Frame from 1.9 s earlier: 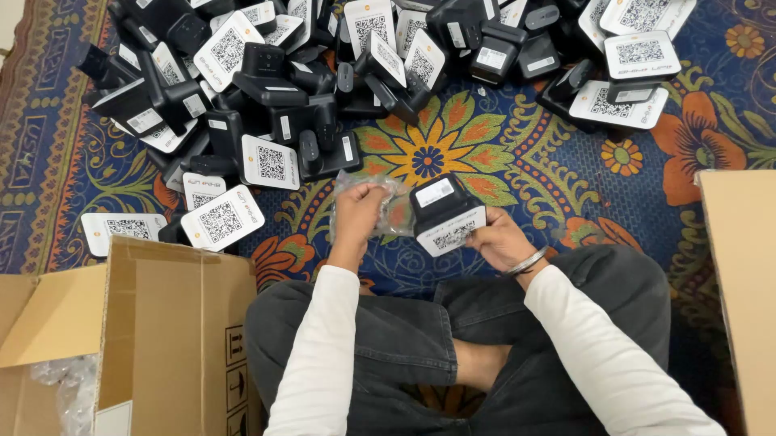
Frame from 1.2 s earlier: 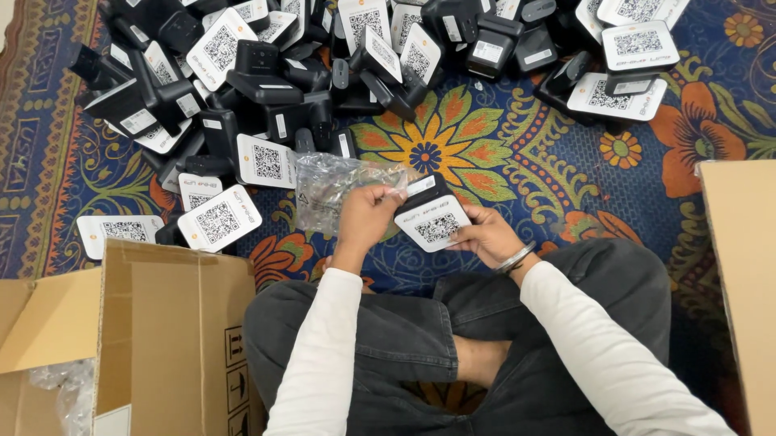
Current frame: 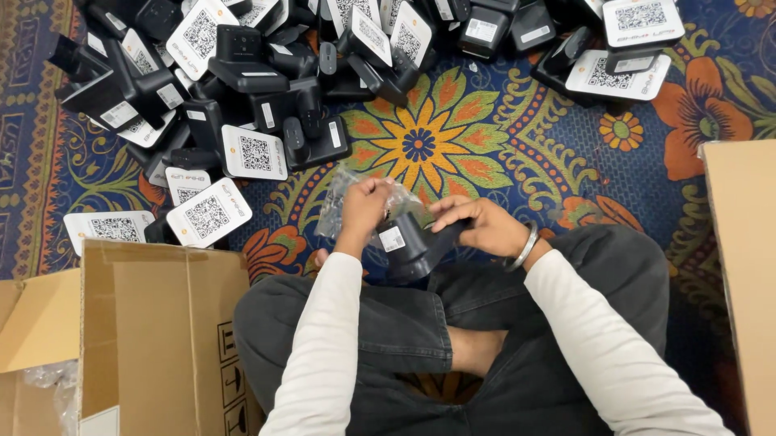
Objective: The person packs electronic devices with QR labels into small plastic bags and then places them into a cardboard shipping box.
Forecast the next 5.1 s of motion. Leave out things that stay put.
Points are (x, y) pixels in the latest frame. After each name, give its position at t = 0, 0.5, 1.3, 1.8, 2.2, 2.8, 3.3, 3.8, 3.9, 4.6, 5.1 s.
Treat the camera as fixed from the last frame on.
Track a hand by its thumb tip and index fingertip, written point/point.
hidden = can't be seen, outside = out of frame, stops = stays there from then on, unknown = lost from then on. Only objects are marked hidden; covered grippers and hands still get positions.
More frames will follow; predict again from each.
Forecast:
black QR-code device: (415, 245) (433, 183) (406, 232) (417, 210) (411, 187) (427, 180) (410, 175) (413, 177) (415, 177) (410, 198) (410, 173)
clear plastic bag: (361, 202) (366, 223) (349, 185) (372, 167) (406, 170) (428, 187) (415, 183) (417, 184) (419, 182) (417, 196) (412, 171)
left hand: (387, 182)/(392, 184) (391, 192)/(386, 184) (395, 190)/(399, 193) (416, 215)/(421, 210) (442, 203)/(444, 194) (430, 195)/(406, 183) (417, 193)/(414, 193) (425, 198)/(423, 205) (424, 195)/(420, 202) (419, 161)/(375, 139) (467, 213)/(464, 212)
right hand: (463, 244)/(435, 233) (458, 205)/(452, 181) (435, 238)/(420, 218) (433, 218)/(425, 209) (436, 215)/(449, 184) (448, 194)/(449, 183) (437, 208)/(441, 202) (440, 194)/(437, 201) (440, 191)/(437, 199) (417, 213)/(419, 206) (427, 208)/(430, 198)

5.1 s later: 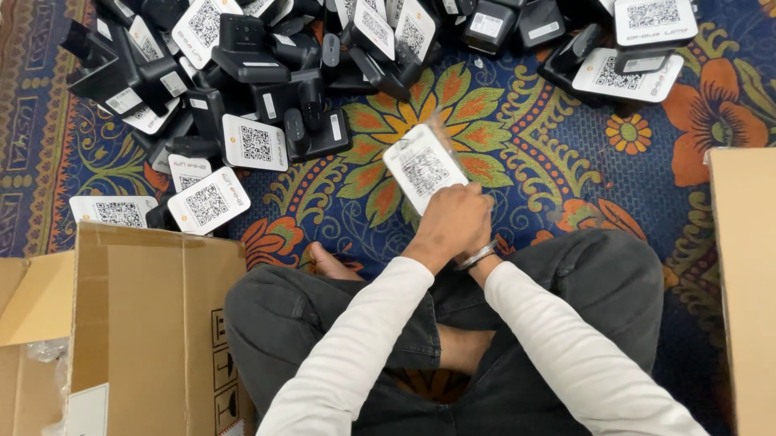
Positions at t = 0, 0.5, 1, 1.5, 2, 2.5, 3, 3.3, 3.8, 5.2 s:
black QR-code device: (426, 168) (447, 159) (427, 166) (437, 204) (437, 211) (421, 208) (420, 198) (421, 198) (429, 176) outside
clear plastic bag: (428, 167) (454, 172) (433, 173) (437, 202) (436, 200) (422, 202) (420, 196) (421, 196) (428, 179) outside
left hand: (483, 212)/(480, 211) (451, 217)/(452, 210) (428, 188)/(410, 194) (393, 207)/(393, 176) (412, 197)/(411, 189) (391, 180)/(399, 172) (394, 196)/(397, 191) (412, 186)/(377, 149) (432, 211)/(442, 183) outside
right hand: (441, 205)/(444, 195) (459, 181)/(456, 169) (456, 182)/(464, 182) (485, 172)/(481, 168) (507, 163)/(501, 151) (453, 181)/(444, 168) (449, 194)/(442, 189) (433, 197)/(450, 198) (484, 154)/(437, 177) outside

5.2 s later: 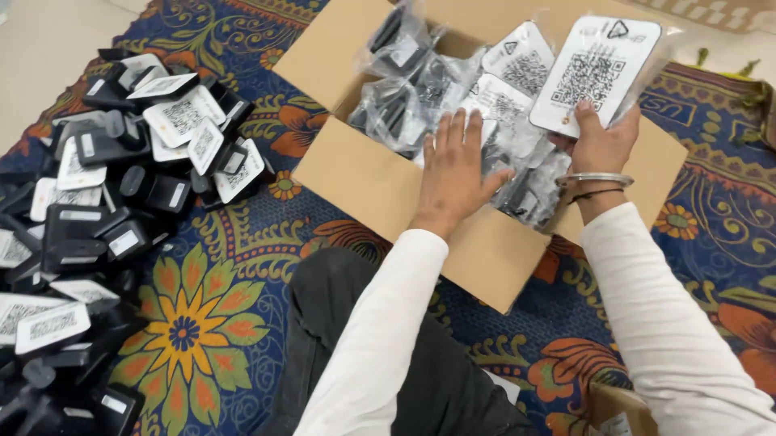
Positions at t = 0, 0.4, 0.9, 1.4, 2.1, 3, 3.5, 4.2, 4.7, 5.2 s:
black QR-code device: (594, 78) (595, 121) (595, 106) (582, 119) (581, 105) hidden hidden hidden hidden hidden
clear plastic bag: (600, 78) (601, 117) (601, 104) (582, 119) (581, 105) hidden hidden hidden hidden hidden
clear plastic bag: hidden hidden hidden hidden hidden hidden hidden outside outside (178, 376)
left hand: (508, 173)/(473, 111) (521, 181)/(542, 139) (529, 181)/(521, 136) (527, 181)/(509, 138) (518, 204)/(521, 164) outside outside outside outside (102, 421)/(115, 410)
right hand: (579, 105)/(596, 93) (586, 142)/(643, 110) (588, 130)/(623, 94) (603, 136)/(594, 141) (545, 151)/(588, 98) outside outside outside outside (198, 330)/(203, 330)

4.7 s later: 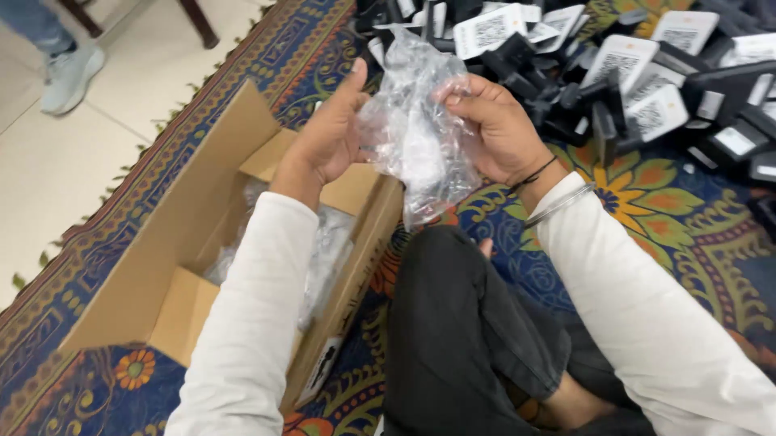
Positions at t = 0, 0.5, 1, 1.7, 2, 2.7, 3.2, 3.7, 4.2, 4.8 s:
clear plastic bag: (418, 127) (612, 235) (664, 266) (624, 251) (619, 247) (601, 238) (538, 215) (547, 246) (553, 239) (554, 249)
black QR-code device: (609, 107) (609, 107) (609, 107) (609, 107) (609, 107) (609, 107) (627, 119) (631, 204) (642, 252) (695, 242)
left hand: (354, 68)/(375, 87) (579, 183)/(579, 185) (613, 278)/(627, 254) (583, 262)/(586, 253) (592, 271)/(595, 265) (570, 229)/(575, 217) (564, 207)/(562, 200) (563, 219)/(558, 219) (558, 208)/(549, 204) (570, 221)/(553, 218)
right hand: (452, 104)/(442, 100) (667, 248)/(662, 251) (642, 278)/(647, 265) (639, 280)/(646, 281) (637, 278)/(655, 273) (609, 271)/(634, 258) (594, 165)/(625, 152) (644, 214)/(658, 210) (652, 278)/(637, 269) (696, 284)/(673, 258)

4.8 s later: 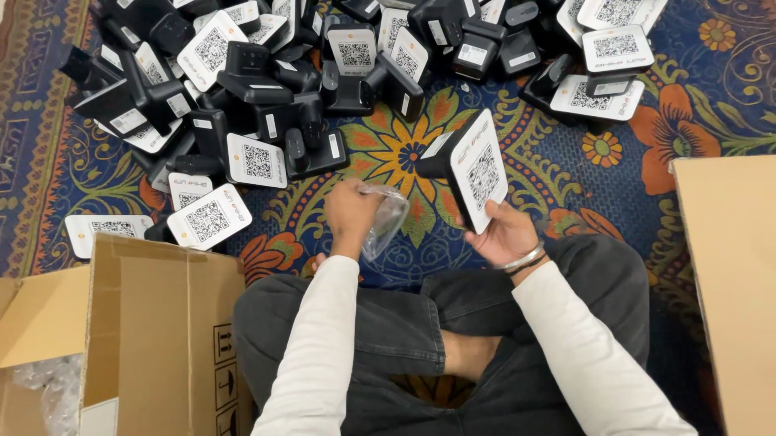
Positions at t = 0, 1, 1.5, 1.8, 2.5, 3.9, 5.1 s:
clear plastic bag: (382, 220) (376, 195) (407, 212) (444, 203) (421, 216) (423, 220) (427, 231)
black QR-code device: (468, 168) (421, 216) (413, 214) (442, 201) (418, 206) (416, 208) (427, 235)
left hand: (380, 188)/(367, 190) (417, 212)/(413, 207) (461, 234)/(464, 227) (464, 239)/(458, 236) (430, 215)/(433, 210) (414, 221)/(413, 212) (411, 235)/(412, 238)
right hand: (491, 202)/(467, 186) (435, 234)/(429, 224) (441, 232)/(434, 226) (455, 222)/(445, 212) (455, 215)/(443, 214) (473, 196)/(461, 214) (445, 225)/(442, 224)

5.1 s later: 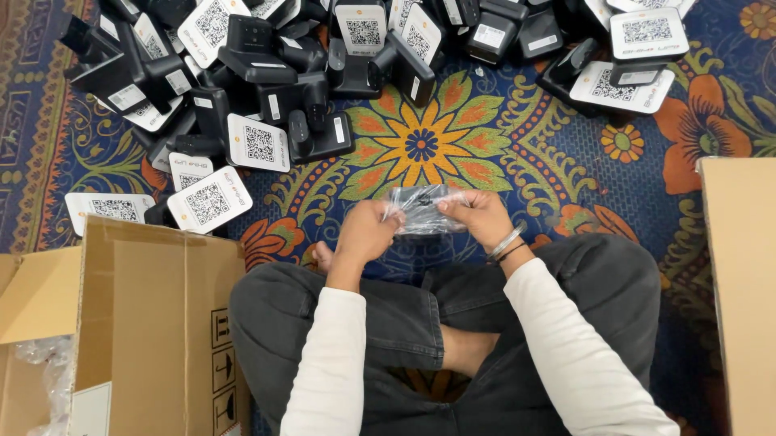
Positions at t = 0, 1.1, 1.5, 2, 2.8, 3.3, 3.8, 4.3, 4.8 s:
clear plastic bag: (423, 213) (419, 195) (454, 180) (744, 192) outside outside outside outside outside
black QR-code device: (423, 218) (425, 193) (461, 178) (749, 197) outside outside outside outside outside
left hand: (406, 218)/(408, 221) (410, 222)/(413, 195) (431, 226)/(406, 183) (675, 209)/(676, 202) outside outside outside outside outside
right hand: (442, 207)/(439, 206) (473, 182)/(452, 198) (472, 190)/(475, 173) (711, 209)/(727, 179) outside outside outside outside outside

